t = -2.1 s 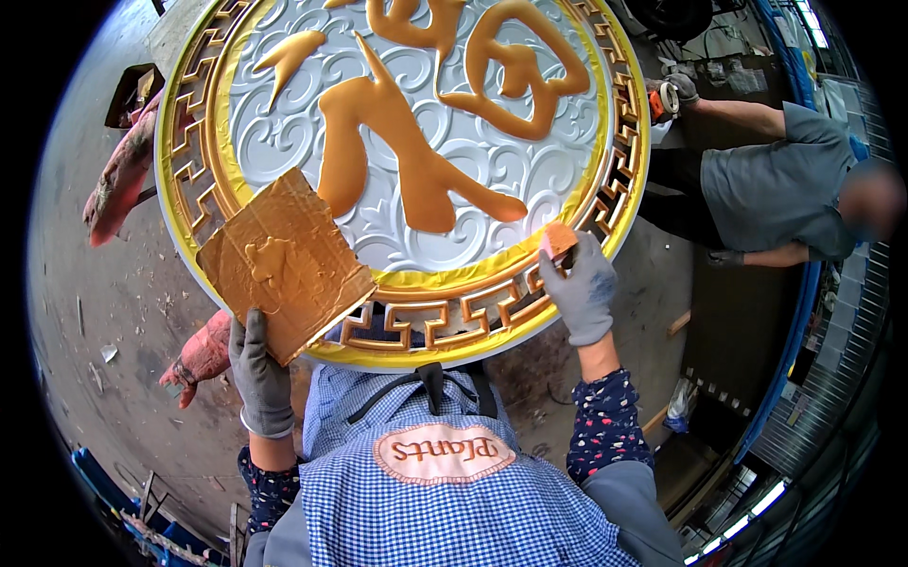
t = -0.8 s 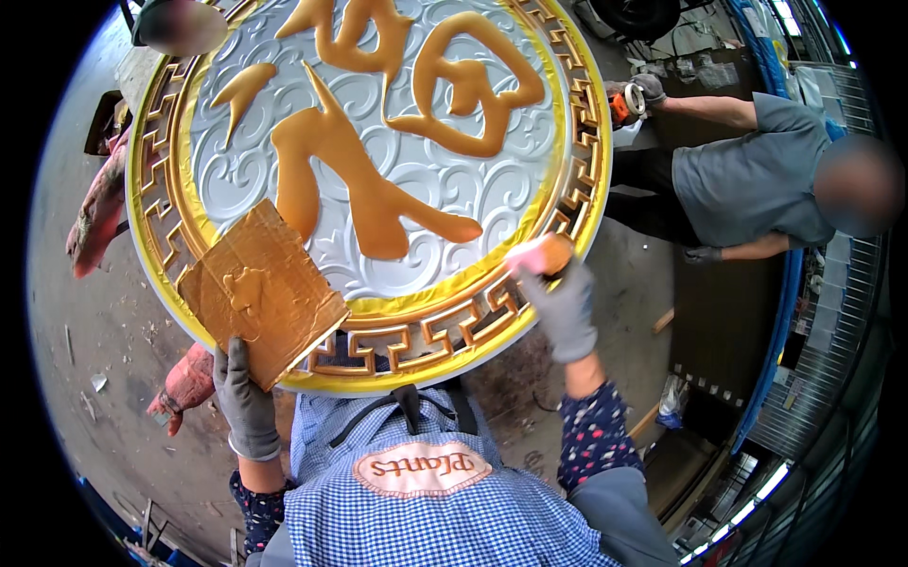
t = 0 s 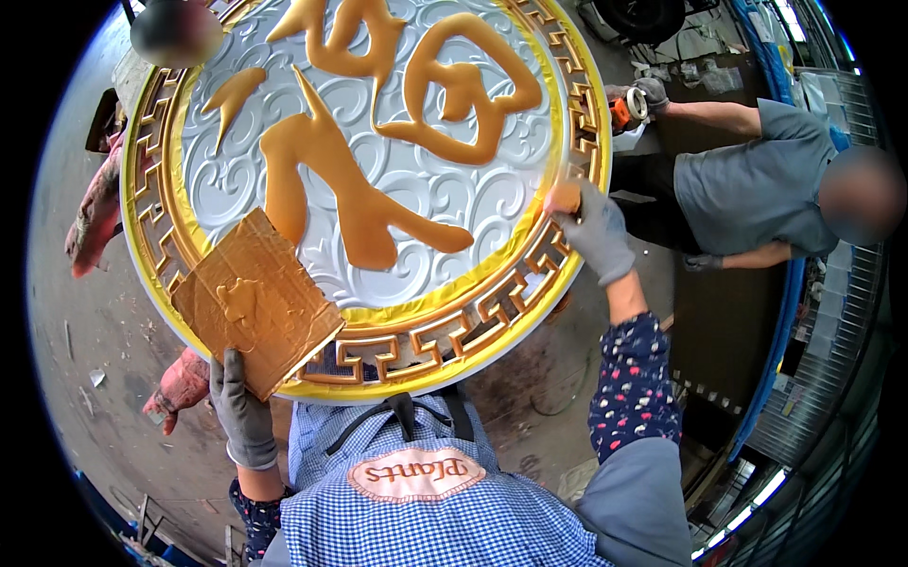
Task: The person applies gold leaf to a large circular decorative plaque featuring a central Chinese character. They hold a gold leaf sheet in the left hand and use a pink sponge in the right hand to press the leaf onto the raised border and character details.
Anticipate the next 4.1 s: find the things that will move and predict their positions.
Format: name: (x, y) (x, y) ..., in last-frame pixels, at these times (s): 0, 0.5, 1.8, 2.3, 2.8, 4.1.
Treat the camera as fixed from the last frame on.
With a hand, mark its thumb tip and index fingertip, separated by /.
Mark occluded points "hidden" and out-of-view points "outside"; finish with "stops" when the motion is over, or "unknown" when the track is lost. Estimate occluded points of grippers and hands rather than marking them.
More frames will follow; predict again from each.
gold-coated cardboard square: (257, 302) (256, 300) (258, 308) (262, 307) (261, 310) (345, 338)
pink sponge with gold-stained end: (562, 197) (586, 156) (547, 235) (445, 322) (489, 284) (372, 384)
left hand: (230, 357)/(232, 334) (227, 357)/(230, 332) (233, 367)/(232, 339) (232, 363)/(235, 332) (233, 365)/(232, 335) (332, 394)/(335, 362)
right hand: (552, 211)/(564, 190) (572, 169)/(584, 148) (531, 244)/(551, 225) (439, 328)/(460, 301) (474, 298)/(495, 276) (370, 397)/(361, 377)

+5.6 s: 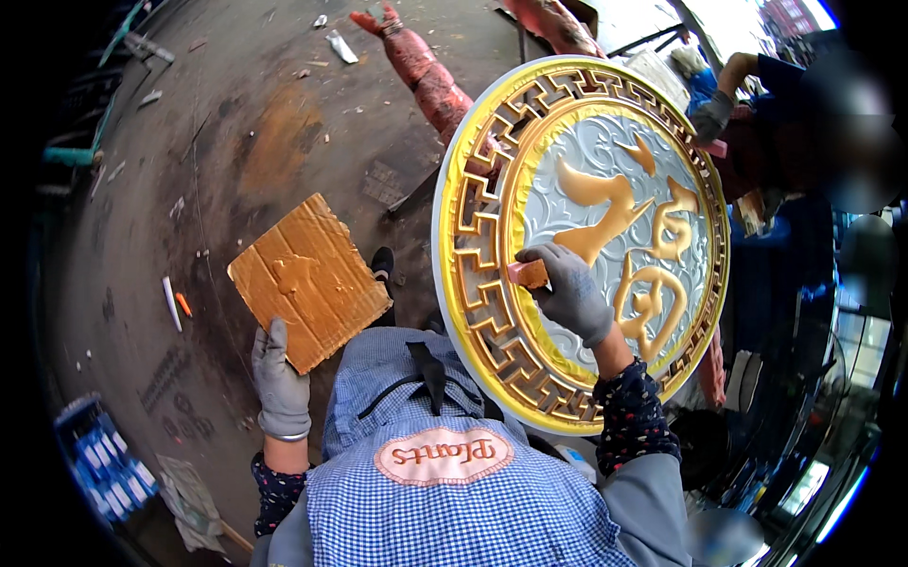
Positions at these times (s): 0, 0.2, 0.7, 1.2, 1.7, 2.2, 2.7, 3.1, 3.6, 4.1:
gold-coated cardboard square: (309, 282) (312, 322) (307, 354) (315, 361) (320, 365) (330, 364) (331, 361) (338, 361) (340, 359) (344, 354)
pink sponge with gold-stained end: (528, 274) (525, 270) (513, 274) (543, 352) (525, 310) (565, 382) (550, 364) (589, 397) (576, 390) (566, 380)
left hand: (272, 322)/(286, 308) (285, 369)/(291, 348) (315, 408)/(293, 388) (312, 410)/(300, 389) (315, 413)/(306, 391) (334, 412)/(317, 396) (330, 411)/(316, 389) (321, 409)/(324, 387) (334, 408)/(321, 386) (338, 405)/(323, 382)
right hand: (530, 281)/(524, 258) (528, 279)/(522, 257) (519, 285)/(510, 270) (552, 349)/(537, 335) (533, 314)/(520, 300) (575, 374)/(558, 369) (561, 360)/(542, 354) (597, 390)/(579, 383) (589, 387)/(567, 379) (579, 379)/(558, 370)

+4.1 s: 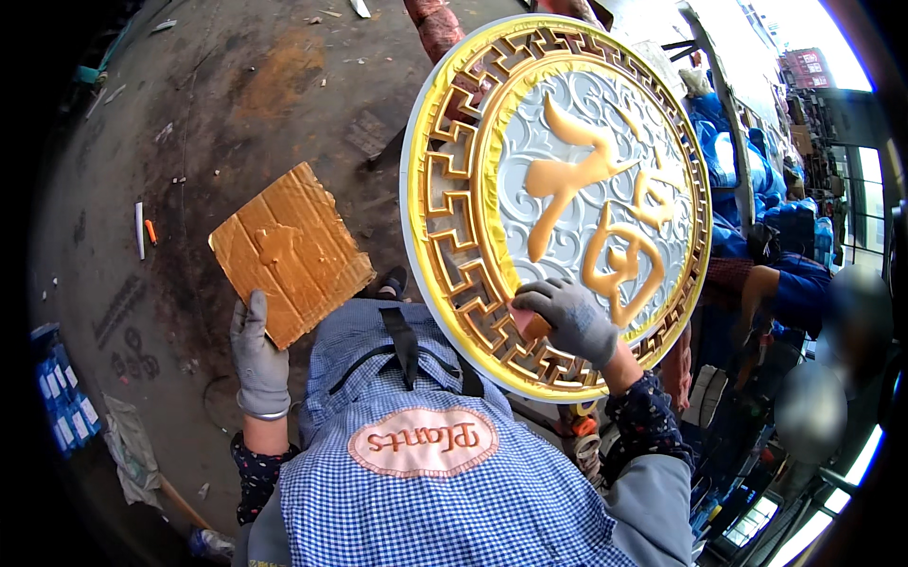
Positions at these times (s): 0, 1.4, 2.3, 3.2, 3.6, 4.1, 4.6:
gold-coated cardboard square: (291, 254) (282, 257) (267, 218) (247, 189) (245, 171) (257, 163) (297, 162)
pink sponge with gold-stained end: (529, 322) (478, 224) (472, 147) (495, 77) (489, 79) (478, 93) (433, 110)
left hand: (273, 310)/(262, 282) (271, 310)/(258, 283) (230, 258)/(251, 247) (220, 238)/(226, 221) (201, 208)/(223, 204) (218, 205)/(229, 188) (253, 191)/(267, 184)
right hand: (544, 324)/(522, 308) (487, 231)/(475, 211) (482, 164)/(481, 143) (499, 89)/(507, 77) (496, 98)/(501, 84) (489, 109)/(495, 92) (414, 129)/(430, 97)

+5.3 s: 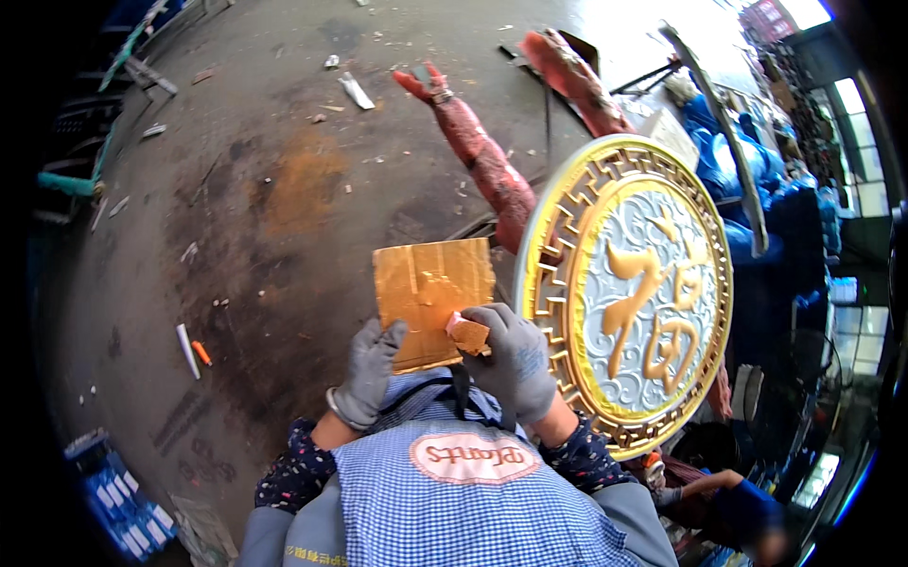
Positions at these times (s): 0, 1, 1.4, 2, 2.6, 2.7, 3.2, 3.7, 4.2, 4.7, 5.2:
gold-coated cardboard square: (436, 302) (435, 298) (430, 295) (426, 293) (423, 292) (421, 292) (420, 291) (416, 289) stops
pink sponge with gold-stained end: (467, 333) (563, 252) (575, 244) (574, 263) (572, 246) (568, 257) (570, 250) (552, 260) (573, 264) (555, 246) (568, 281)
left hand: (404, 326)/(416, 319) (400, 320)/(411, 318) (396, 316)/(407, 314) (391, 312)/(403, 310) (389, 312)/(399, 309) (388, 310)/(399, 307) (386, 308)/(398, 302) (381, 310)/(390, 300) unknown
right hand: (469, 348)/(468, 314) (570, 269)/(574, 251) (577, 257)/(576, 239) (584, 263)/(576, 245) (566, 259)/(571, 241) (566, 265)/(570, 247) (561, 263)/(566, 242) (558, 265)/(557, 246) (565, 273)/(570, 255) (553, 263)/(558, 247) (564, 290)/(568, 271)

